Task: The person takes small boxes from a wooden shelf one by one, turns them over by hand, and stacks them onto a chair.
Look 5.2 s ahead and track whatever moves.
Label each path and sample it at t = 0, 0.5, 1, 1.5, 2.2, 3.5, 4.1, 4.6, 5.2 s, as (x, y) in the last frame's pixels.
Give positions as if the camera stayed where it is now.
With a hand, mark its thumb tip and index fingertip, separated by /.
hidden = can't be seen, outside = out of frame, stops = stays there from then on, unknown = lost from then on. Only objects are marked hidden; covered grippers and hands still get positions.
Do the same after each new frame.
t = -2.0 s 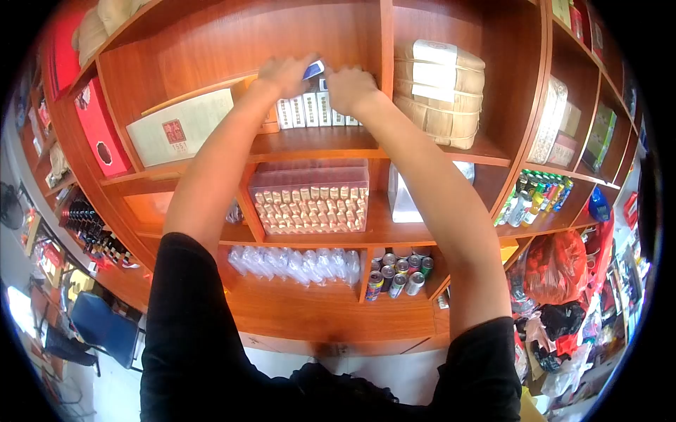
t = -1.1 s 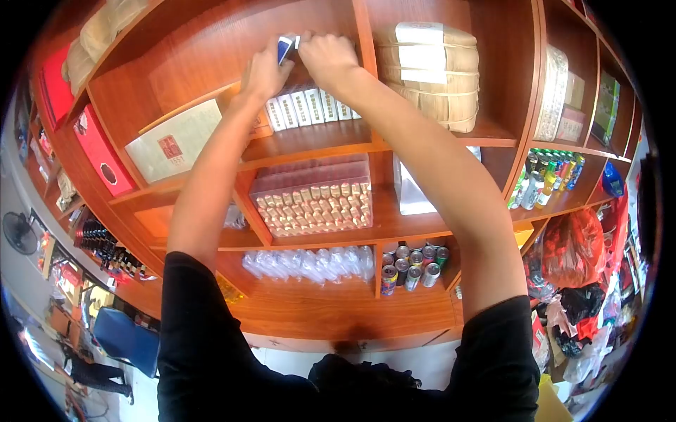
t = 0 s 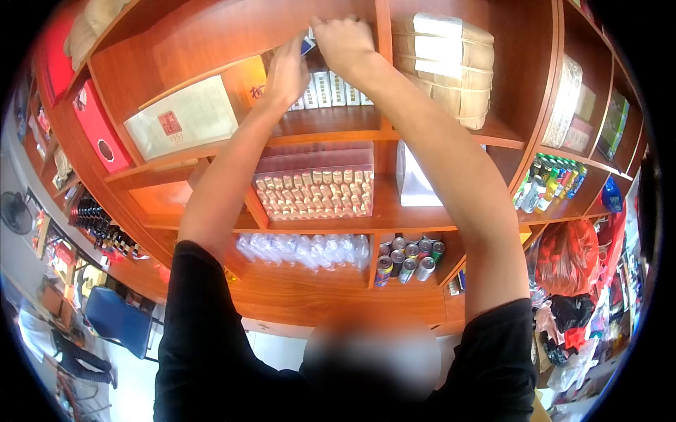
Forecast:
small white and blue box: (313, 33) (314, 33) (312, 36) (315, 51) hidden (279, 57) (163, 326) (181, 402) (152, 386)
small white and blue box: (305, 46) (308, 49) (309, 64) (285, 72) (285, 72) (285, 72) (285, 72) hidden hidden
left hand: (301, 58)/(306, 33) (305, 59)/(307, 38) (304, 65)/(308, 41) (266, 300)/(266, 295) (197, 352)/(199, 354) (296, 78)/(278, 56) (158, 342)/(140, 327) (184, 410)/(177, 411) (143, 389)/(148, 389)
right hand: (331, 45)/(325, 30) (325, 45)/(326, 38) (325, 44)/(323, 42) (325, 68)/(321, 46) (231, 314)/(229, 314) (298, 72)/(303, 49) (175, 339)/(168, 323) (183, 404)/(182, 399) (146, 379)/(153, 384)

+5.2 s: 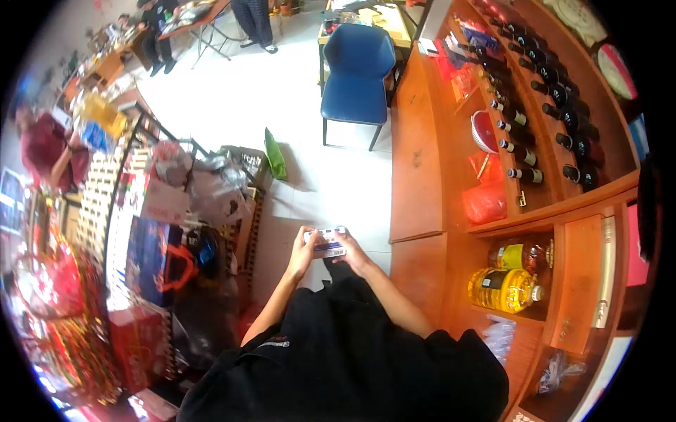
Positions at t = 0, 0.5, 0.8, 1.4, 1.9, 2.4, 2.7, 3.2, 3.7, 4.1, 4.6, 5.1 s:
small white and blue box: (326, 243) (359, 154) (361, 86) (351, 67) (351, 98) (355, 78) stops
left hand: (316, 232)/(318, 234) (356, 145)/(354, 147) (361, 86)/(353, 72) (344, 66)/(337, 67) (347, 97)/(340, 98) (352, 81)/(347, 77) (336, 97)/(336, 98) (278, 159)/(279, 164) (332, 93)/(332, 97) (377, 160)/(372, 167) (383, 313)/(383, 310) (465, 393)/(469, 387)
right hand: (336, 235)/(329, 237) (373, 147)/(369, 155) (376, 85)/(377, 79) (357, 64)/(364, 63) (358, 99)/(360, 100) (357, 84)/(364, 82) (366, 92)/(370, 91) (395, 153)/(398, 157) (406, 148)/(402, 153) (366, 282)/(363, 283) (364, 339)/(364, 335) (440, 416)/(437, 413)

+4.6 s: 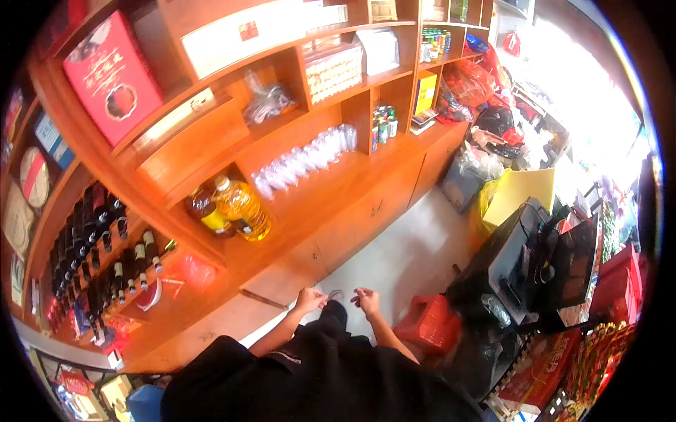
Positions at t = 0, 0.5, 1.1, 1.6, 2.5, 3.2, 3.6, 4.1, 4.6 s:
small white and blue box: (313, 6) (313, 6) (309, 6) (330, 5) (338, 308) (326, 403) (242, 401) (211, 384) outside
left hand: (327, 297)/(325, 298) (330, 178)/(323, 181) (326, 14)/(319, 12) (333, 16)/(314, 6) (351, 301)/(335, 308) (334, 399)/(326, 399) (245, 398)/(239, 408) (209, 396)/(212, 400) outside
right hand: (358, 290)/(355, 293) (363, 174)/(363, 178) (320, 8)/outside (344, 7)/(344, 3) (368, 295)/(363, 306) (315, 402)/(298, 413) (228, 391)/(228, 396) (206, 374)/(204, 374) (177, 415)/(171, 413)

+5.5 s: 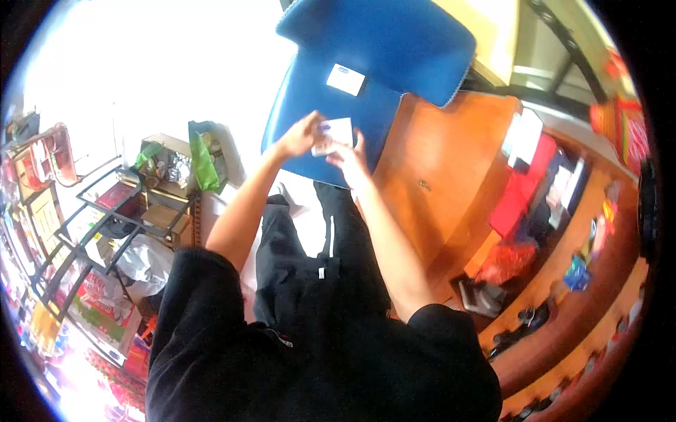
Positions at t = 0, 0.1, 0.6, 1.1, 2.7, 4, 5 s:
small white and blue box: (333, 136) (345, 104) (349, 80) (356, 81) stops
left hand: (326, 137)/(326, 125) (336, 106)/(335, 91) (339, 84)/(331, 71) (346, 78)/(347, 60) (244, 223)/(246, 226) (336, 374)/(334, 369) outside
right hand: (337, 142)/(345, 137) (348, 114)/(351, 112) (348, 97)/(354, 94) (337, 104)/(329, 99) (376, 222)/(374, 214) (317, 365)/(318, 360) outside

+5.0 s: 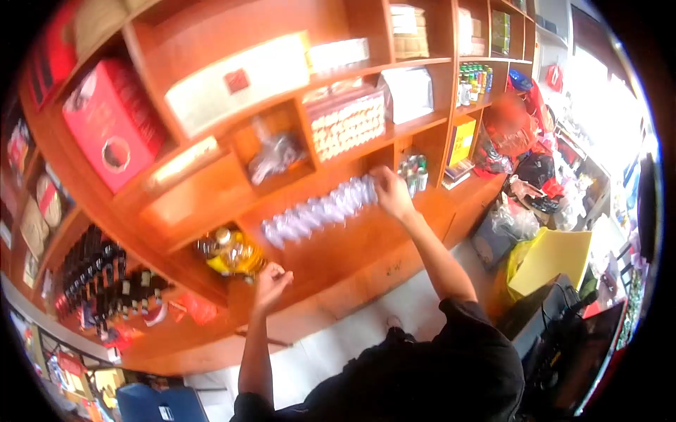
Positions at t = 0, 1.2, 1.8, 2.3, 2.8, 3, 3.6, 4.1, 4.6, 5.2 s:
small white and blue box: (362, 50) (376, 43) (375, 73) (235, 313) outside outside outside outside outside outside
left hand: (290, 274)/(285, 276) (375, 45)/(358, 26) (367, 81)/(344, 55) (254, 338)/(209, 322) outside outside outside outside outside outside
right hand: (380, 183)/(378, 175) (382, 74)/(379, 61) (377, 83)/(395, 62) (246, 300)/(231, 290) outside outside outside outside outside outside

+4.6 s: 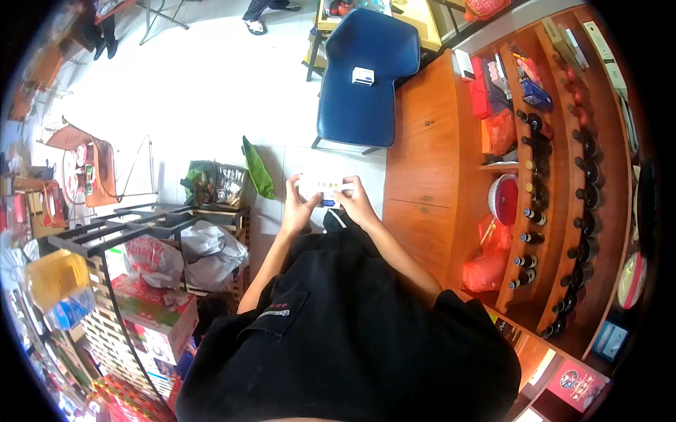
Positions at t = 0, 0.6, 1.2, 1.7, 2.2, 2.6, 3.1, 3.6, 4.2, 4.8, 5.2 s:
small white and blue box: (322, 192) (353, 119) (365, 73) stops
left hand: (319, 195)/(303, 179) (353, 116)/(341, 107) (364, 76)/(352, 68) (304, 155)/(301, 161) (296, 138)/(296, 141) (319, 168)/(315, 169) (398, 269)/(400, 264) (436, 365)/(434, 364) outside outside outside
right hand: (334, 195)/(343, 184) (362, 130)/(362, 124) (371, 79)/(373, 74) (405, 147)/(406, 145) (412, 205)/(409, 210) (420, 237)/(414, 237) (397, 354)/(395, 350) (433, 410)/(429, 408) outside outside outside

